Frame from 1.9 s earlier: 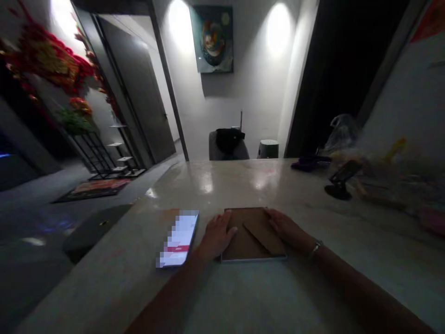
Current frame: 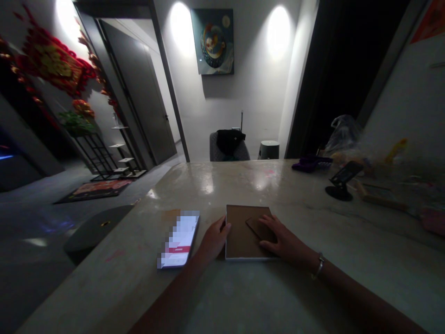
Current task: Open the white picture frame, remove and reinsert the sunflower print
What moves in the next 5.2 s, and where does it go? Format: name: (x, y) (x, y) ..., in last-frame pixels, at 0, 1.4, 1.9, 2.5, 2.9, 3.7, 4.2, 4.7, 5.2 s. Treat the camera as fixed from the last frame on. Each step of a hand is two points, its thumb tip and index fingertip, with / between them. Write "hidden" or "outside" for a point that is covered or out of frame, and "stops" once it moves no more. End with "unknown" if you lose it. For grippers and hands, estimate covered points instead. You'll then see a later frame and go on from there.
white picture frame: (252, 232) (255, 239) (255, 239) (256, 237) (255, 210) (257, 224) (249, 229) (250, 232) (250, 233)
brown backing board with stand: (252, 231) (255, 238) (255, 238) (256, 236) (260, 210) hidden hidden hidden hidden
sunflower print: hidden hidden hidden hidden hidden (256, 223) (249, 228) (249, 231) (250, 232)
left hand: (230, 224)/(232, 215) (228, 225)/(225, 202) (228, 235)/(236, 213) (228, 223)/(226, 231) (227, 220)/(228, 217) (239, 230)/(234, 215) (230, 231)/(229, 219) (229, 235)/(229, 222) (224, 219)/(231, 232)
right hand: (262, 244)/(259, 220) (279, 222)/(282, 198) (277, 227)/(270, 208) (271, 243)/(260, 222) (274, 220)/(272, 209) (261, 239)/(250, 229) (271, 228)/(265, 229) (275, 226)/(270, 232) (276, 217)/(274, 234)

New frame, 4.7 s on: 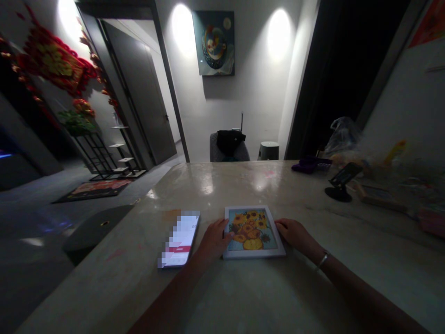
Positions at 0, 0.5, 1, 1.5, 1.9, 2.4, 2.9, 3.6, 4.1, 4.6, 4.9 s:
white picture frame: (252, 230) (253, 230) (252, 231) (252, 231) (253, 227) (253, 218) (256, 201) (257, 222) (247, 226) (252, 221) (258, 221)
brown backing board with stand: hidden hidden hidden hidden hidden hidden (251, 206) (257, 218) (247, 223) (252, 220) (258, 219)
sunflower print: (251, 229) (252, 229) (252, 230) (252, 230) (253, 227) (253, 217) hidden hidden hidden hidden hidden
left hand: (232, 233)/(232, 221) (228, 216)/(234, 229) (225, 212)/(233, 234) (225, 214)/(234, 236) (227, 216)/(228, 223) (222, 213)/(226, 217) (228, 215)/(230, 220) (237, 221)/(239, 216) (227, 220)/(233, 220) (236, 217)/(244, 217) (245, 233)/(247, 221)
right hand: (276, 224)/(271, 230) (277, 215)/(275, 232) (279, 210)/(275, 233) (280, 213)/(275, 235) (260, 256)/(259, 249) (262, 239)/(260, 235) (271, 223)/(270, 224) (268, 230)/(258, 224) (274, 223)/(273, 235) (266, 231)/(260, 219) (270, 227)/(265, 218)

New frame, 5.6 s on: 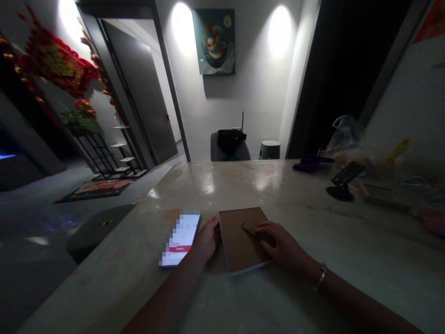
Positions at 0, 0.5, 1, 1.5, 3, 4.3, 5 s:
white picture frame: (246, 240) (246, 243) (248, 240) (250, 240) (252, 242) hidden (242, 232)
brown backing board with stand: (246, 238) (246, 241) (248, 238) (250, 236) (251, 228) (283, 217) (291, 219)
left hand: (224, 217)/(226, 215) (220, 214)/(221, 213) (222, 215)/(222, 208) (226, 228)/(218, 206) (237, 230)/(239, 224) unknown
right hand: (264, 242)/(256, 232) (261, 246)/(255, 235) (262, 242)/(258, 233) (265, 240)/(261, 233) (264, 235)/(262, 228) (280, 223)/(276, 220) (273, 231)/(267, 220)

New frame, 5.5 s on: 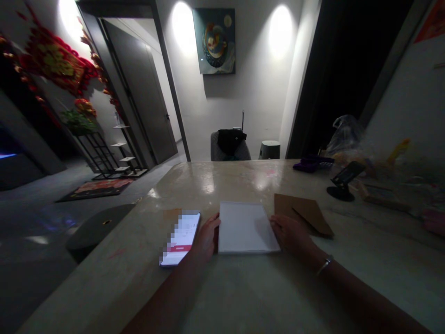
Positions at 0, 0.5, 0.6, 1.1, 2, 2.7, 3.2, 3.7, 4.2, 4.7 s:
white picture frame: (246, 227) (252, 231) (252, 231) (251, 231) (252, 231) (252, 232) (253, 230) (255, 232) stops
sunflower print: (246, 226) (252, 229) (252, 229) (251, 230) (251, 231) (251, 230) (254, 226) (256, 228) (264, 229) (262, 229)
left hand: (224, 223)/(226, 211) (230, 227)/(234, 213) (230, 225)/(233, 214) (231, 228)/(233, 213) (231, 226)/(231, 212) (229, 227)/(230, 212) (233, 220)/(236, 214) (236, 220)/(237, 216) (243, 225)/(239, 218) (240, 227)/(239, 217)
right hand: (273, 224)/(269, 222) (267, 231)/(262, 226) (267, 232)/(261, 226) (266, 233)/(261, 228) (266, 234)/(261, 227) (266, 234)/(261, 228) (253, 257)/(247, 230) (245, 254)/(243, 228) (242, 247)/(241, 227) (250, 236)/(251, 240)

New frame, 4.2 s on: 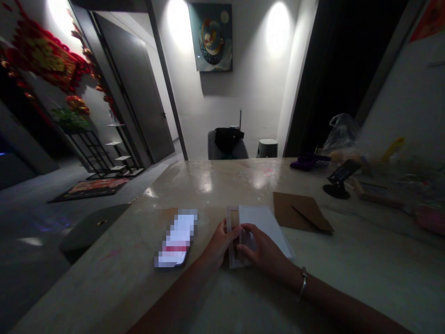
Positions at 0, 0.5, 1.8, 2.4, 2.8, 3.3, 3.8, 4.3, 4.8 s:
sunflower print: (263, 230) (261, 230) (256, 217) (251, 226) (251, 231) (249, 230) (247, 231) stops
left hand: (242, 226)/(238, 219) (239, 228)/(237, 218) (238, 224)/(232, 210) (229, 225)/(219, 207) (230, 231)/(226, 213) (225, 226)/(225, 217) (223, 227)/(226, 224) stops
right hand: (241, 248)/(240, 228) (249, 237)/(250, 242) (276, 211)/(269, 211) (274, 214)/(275, 212) (276, 222)/(273, 222) (274, 226)/(270, 226) (273, 228)/(270, 229) (271, 227)/(268, 228) (269, 228)/(266, 229)

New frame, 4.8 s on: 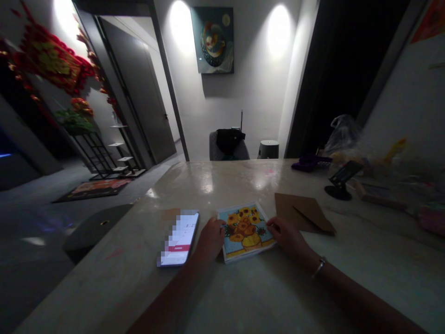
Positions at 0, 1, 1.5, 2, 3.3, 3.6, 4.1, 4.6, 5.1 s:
brown backing board with stand: (303, 213) (303, 213) (303, 213) (305, 214) (265, 226) (262, 228) (258, 226) (255, 223) (255, 224)
sunflower print: (245, 231) (243, 231) (246, 230) (247, 232) (236, 225) (235, 226) (232, 228) hidden hidden
left hand: (222, 228)/(227, 224) (221, 229)/(227, 226) (229, 225)/(225, 211) (237, 255)/(227, 220) (244, 245)/(234, 219) (241, 242)/(234, 222) (236, 234)/(236, 224) (233, 227)/(232, 214) (233, 228)/(234, 215)
right hand: (270, 227)/(267, 228) (268, 227)/(267, 231) (266, 233)/(259, 221) (288, 217)/(288, 205) (270, 226)/(265, 222) (275, 217)/(270, 215) (276, 218)/(275, 211) stops

